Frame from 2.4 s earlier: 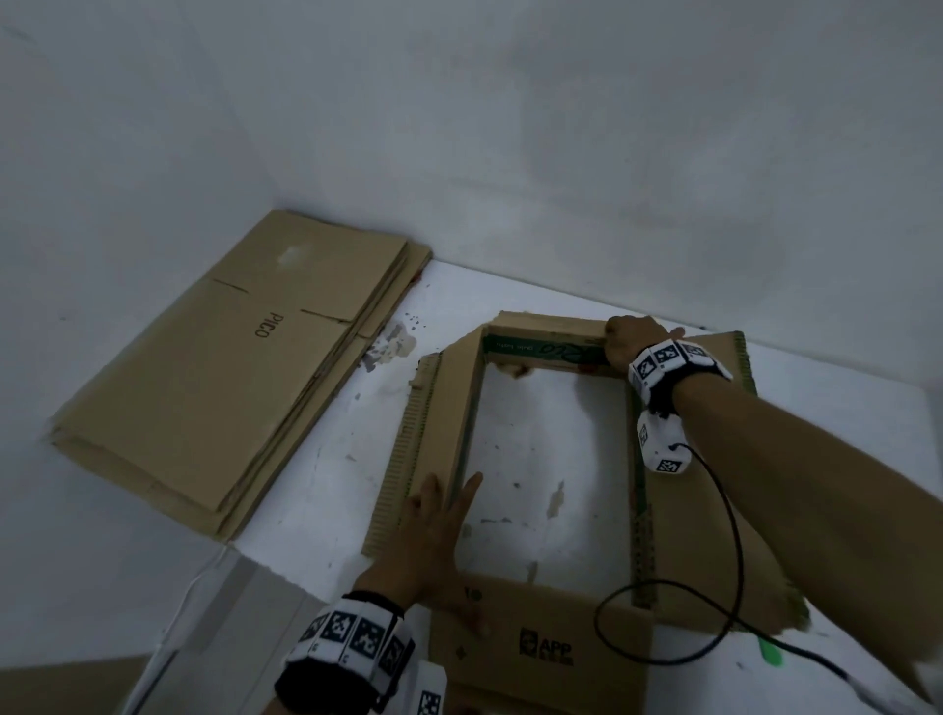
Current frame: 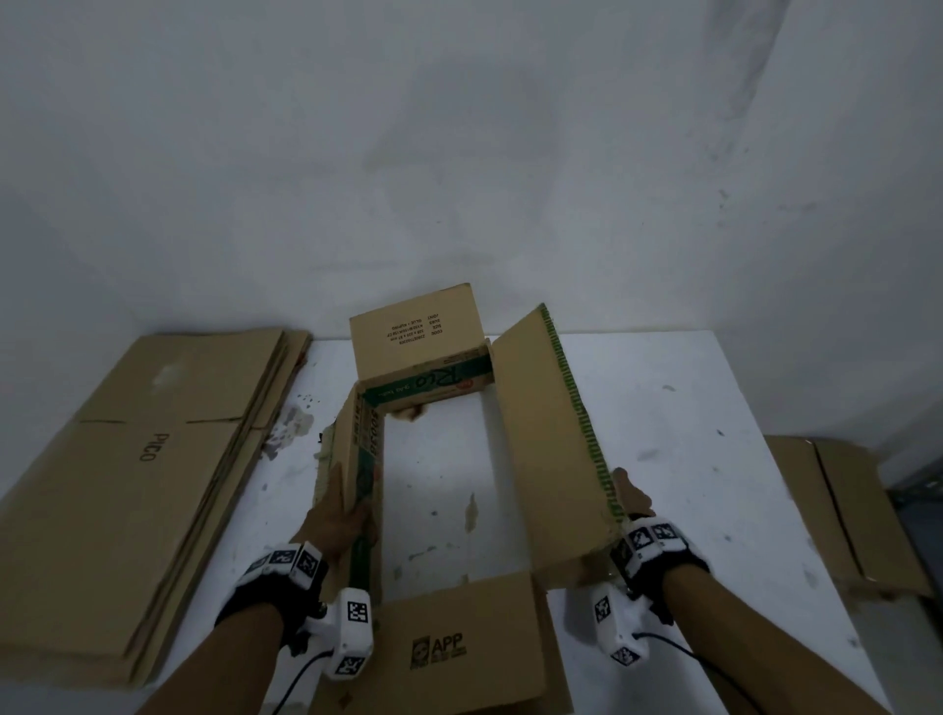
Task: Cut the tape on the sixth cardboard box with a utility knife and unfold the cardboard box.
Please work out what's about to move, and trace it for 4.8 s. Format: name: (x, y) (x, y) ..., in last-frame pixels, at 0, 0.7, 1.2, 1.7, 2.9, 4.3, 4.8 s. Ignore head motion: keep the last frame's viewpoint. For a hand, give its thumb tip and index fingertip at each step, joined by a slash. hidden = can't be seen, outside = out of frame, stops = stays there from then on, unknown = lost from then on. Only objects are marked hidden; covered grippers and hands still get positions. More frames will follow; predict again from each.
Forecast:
brown PICO cardboard box: (457, 494) (432, 447) (420, 452) (391, 492) (411, 506) (380, 426) (395, 504)
left hand: (371, 495)/(332, 462) (327, 539)/(321, 524) (349, 550)/(360, 511) (344, 563)/(352, 554) (341, 522)/(319, 497) (326, 459)/(342, 458) (335, 545)/(325, 537)
right hand: (600, 475)/(606, 486) (552, 383)/(545, 377) (519, 342)/(531, 345) (453, 367)/(459, 363) (471, 533)/(540, 488) (496, 484)/(461, 511) (484, 518)/(497, 512)

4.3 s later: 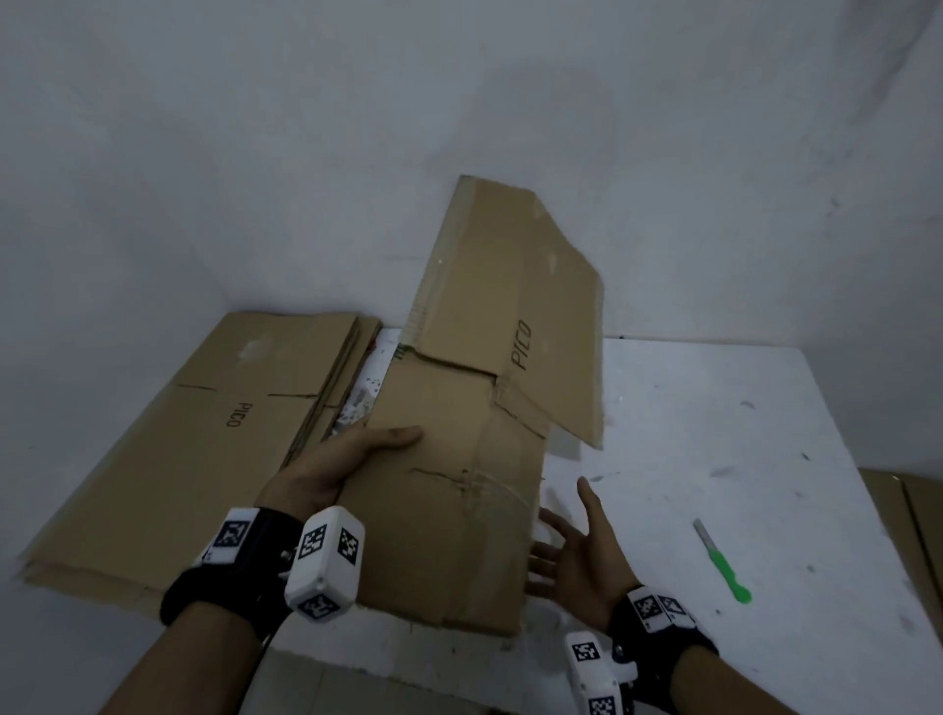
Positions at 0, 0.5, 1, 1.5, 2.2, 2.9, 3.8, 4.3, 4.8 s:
brown PICO cardboard box: (471, 413) (471, 491) (531, 502) (496, 421) (313, 436) (239, 460) (245, 459) (223, 433) (223, 433)
left hand: (416, 440)/(425, 441) (412, 523)/(397, 515) (421, 538)/(402, 517) (359, 382)/(268, 378) (31, 510)/(84, 527) (56, 566)/(92, 583) (124, 517)/(96, 514) (241, 448)/(234, 437) (496, 426)/(494, 422)
right hand: (571, 483)/(530, 506) (552, 515)/(563, 511) (607, 474)/(616, 465) (633, 361)/(634, 346) (328, 295)/(316, 262) (207, 412)/(213, 389) (212, 418)/(224, 391) (356, 395)/(367, 396) (636, 428)/(643, 439)

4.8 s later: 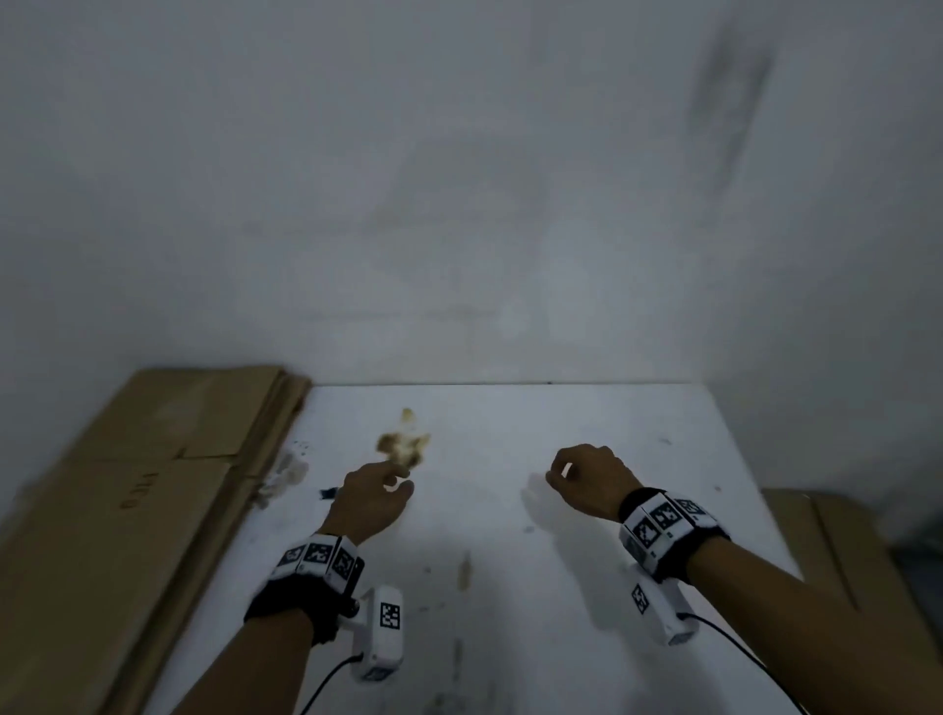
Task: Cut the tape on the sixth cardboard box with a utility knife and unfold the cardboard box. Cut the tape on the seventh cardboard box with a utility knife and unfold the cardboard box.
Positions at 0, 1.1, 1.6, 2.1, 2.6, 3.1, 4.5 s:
plain taped cardboard box: hidden (829, 570) (829, 570) (830, 563) (880, 557) outside (517, 492)
left hand: (419, 486)/(418, 481) (898, 590)/(890, 583) (872, 604)/(837, 612) (830, 606)/(791, 578) (872, 568)/(820, 552) outside/(882, 458) (526, 561)/(467, 481)
right hand: (555, 476)/(563, 486) outside (916, 612)/(927, 621) (884, 616)/(893, 621) outside outside (572, 560)/(603, 497)

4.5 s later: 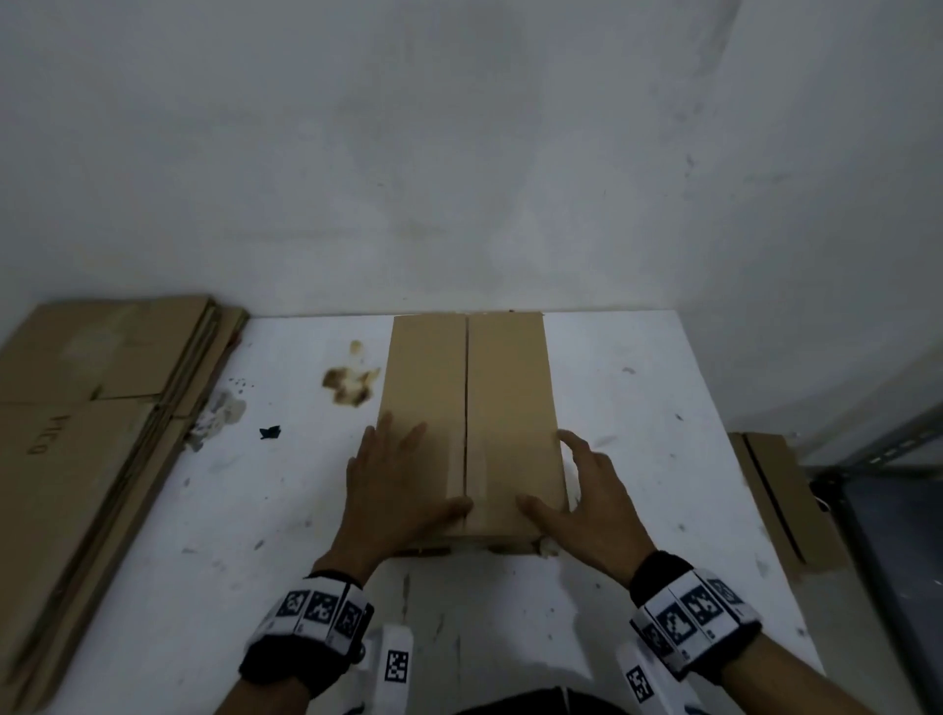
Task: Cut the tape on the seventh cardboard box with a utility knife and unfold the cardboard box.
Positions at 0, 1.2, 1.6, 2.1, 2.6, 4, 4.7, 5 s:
plain taped cardboard box: (469, 427) (465, 427) (454, 411) (422, 401) (409, 405) (447, 462) (451, 466) (458, 471)
green utility knife: (597, 527) (597, 527) (597, 527) (597, 527) (597, 527) (598, 531) (505, 365) (439, 342)
left hand: (473, 500)/(413, 417) (466, 474)/(398, 415) (440, 459)/(375, 409) (354, 394)/(383, 395) (382, 398)/(381, 398) (389, 405)/(388, 364) (408, 405)/(397, 359) (408, 412)/(397, 364)
right hand: (520, 499)/(558, 432) (505, 512)/(549, 448) (513, 462)/(531, 414) (385, 471)/(432, 406) (461, 456)/(462, 477) (594, 554)/(621, 538) (492, 371)/(506, 382) (435, 350)/(446, 350)

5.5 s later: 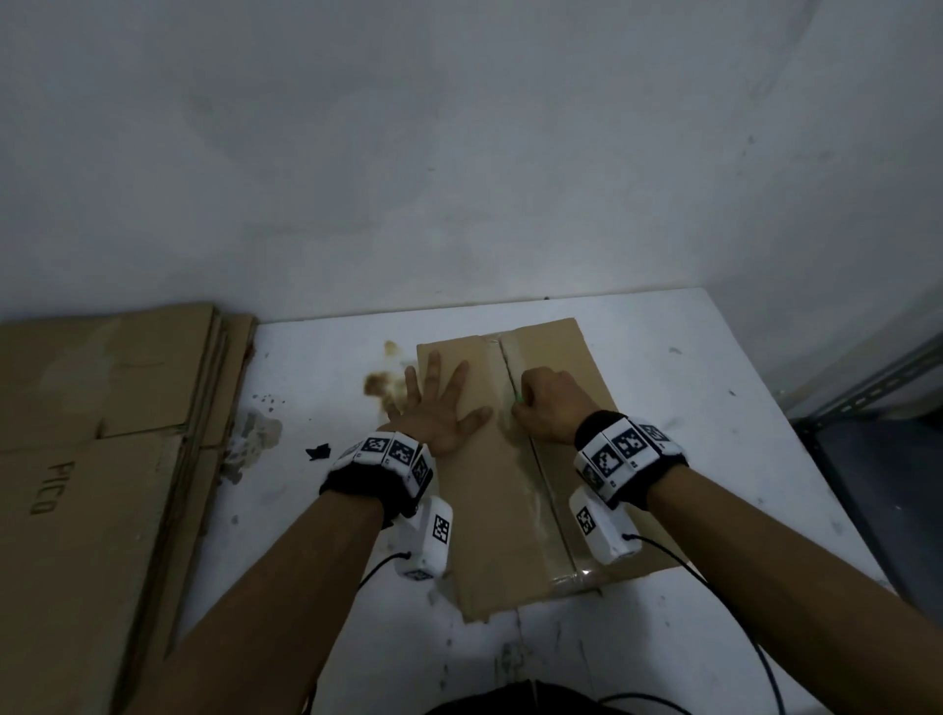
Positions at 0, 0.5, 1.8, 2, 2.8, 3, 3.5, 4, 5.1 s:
plain taped cardboard box: (533, 464) (533, 464) (484, 493) (490, 494) (501, 490) (502, 490) (503, 488) (503, 489) (500, 502)
green utility knife: (517, 398) (592, 595) (599, 436) (616, 383) (598, 362) (603, 364) (600, 351) (602, 364) (629, 385)
left hand: (491, 414)/(463, 368) (490, 412)/(461, 367) (465, 488)/(519, 403) (511, 441)/(520, 386) (512, 434)/(534, 364) (512, 434)/(532, 362) (512, 431)/(531, 361) (512, 429)/(533, 364) (522, 428)/(566, 370)
right hand: (518, 408)/(532, 407) (594, 609)/(618, 619) (612, 443)/(608, 459) (616, 385)/(620, 403) (598, 374)/(601, 384) (597, 376)/(603, 384) (591, 361)/(594, 371) (582, 372)/(592, 384) (622, 387)/(616, 398)

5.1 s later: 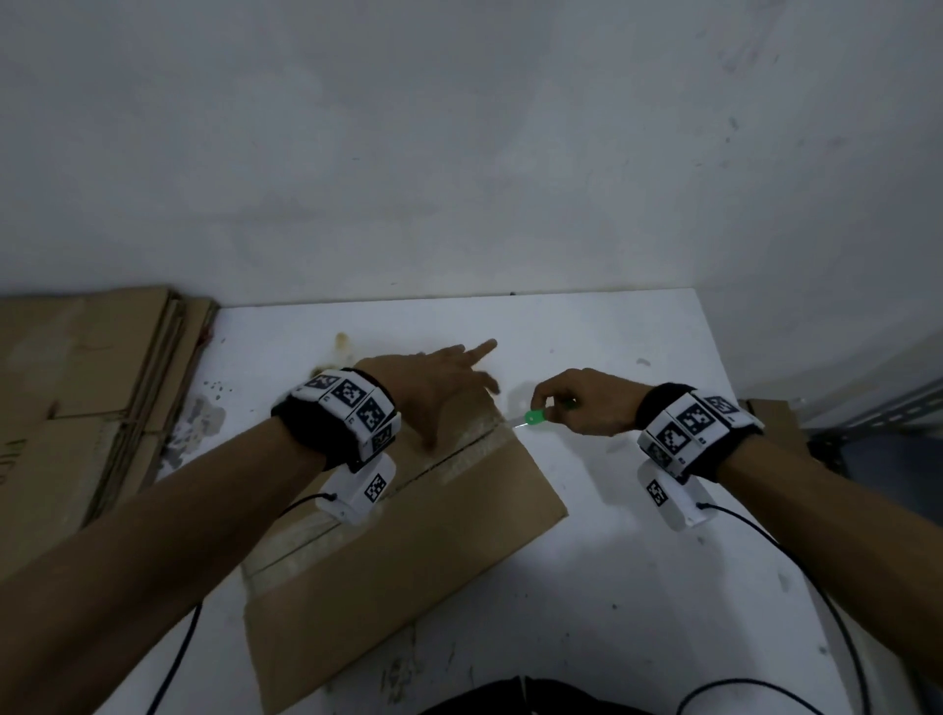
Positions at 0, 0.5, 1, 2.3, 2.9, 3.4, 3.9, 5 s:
plain taped cardboard box: (395, 523) (388, 533) (383, 539) (391, 537) (395, 511) (371, 491) (426, 471) (418, 463)
green utility knife: (533, 417) (532, 427) (533, 451) (571, 502) (568, 465) (528, 443) (579, 421) (568, 515)
left hand: (430, 448)/(493, 385) (472, 479)/(483, 411) (481, 475)/(488, 423) (498, 460)/(491, 433) (481, 425)/(485, 405) (389, 365)/(372, 354) (330, 404)/(279, 378) (576, 443)/(547, 391)
right hand: (548, 410)/(541, 421) (546, 424)/(532, 432) (549, 447)/(537, 460) (563, 493)/(579, 512) (569, 456)/(580, 478) (525, 440)/(533, 464) (586, 431)/(578, 448) (573, 521)/(566, 540)

